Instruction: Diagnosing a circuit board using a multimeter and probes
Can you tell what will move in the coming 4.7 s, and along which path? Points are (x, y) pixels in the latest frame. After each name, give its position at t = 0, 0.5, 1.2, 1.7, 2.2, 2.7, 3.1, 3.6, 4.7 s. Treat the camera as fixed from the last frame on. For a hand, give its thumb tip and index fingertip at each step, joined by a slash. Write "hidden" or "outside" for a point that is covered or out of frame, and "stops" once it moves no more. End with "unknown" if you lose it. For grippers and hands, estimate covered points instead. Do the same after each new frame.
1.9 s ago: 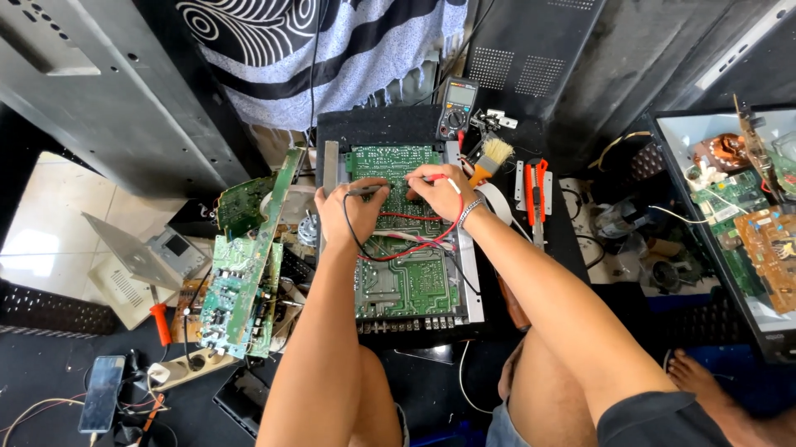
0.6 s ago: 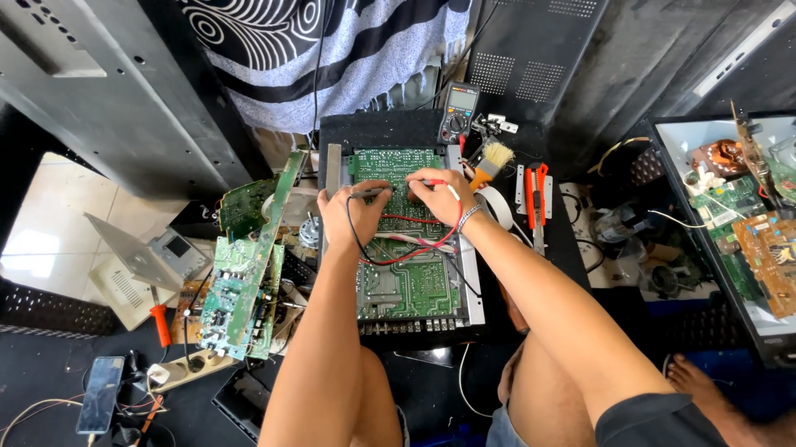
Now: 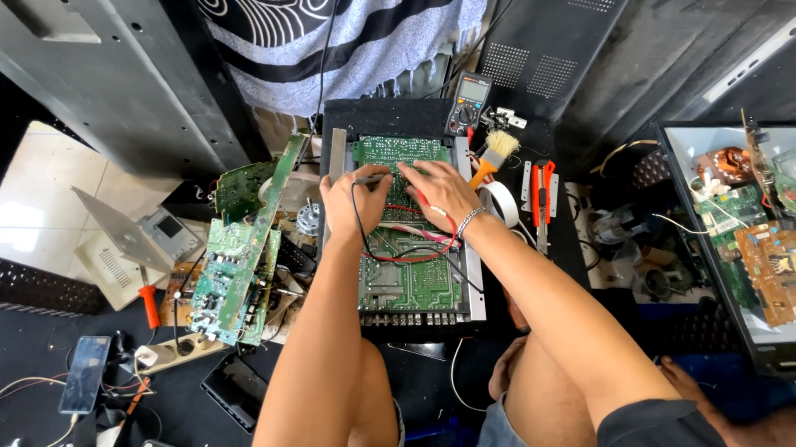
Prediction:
red multimeter probe: (420, 196) (430, 192) (439, 175) stops
right hand: (410, 184)/(401, 168) (413, 182)/(401, 170) (418, 171)/(410, 166) stops

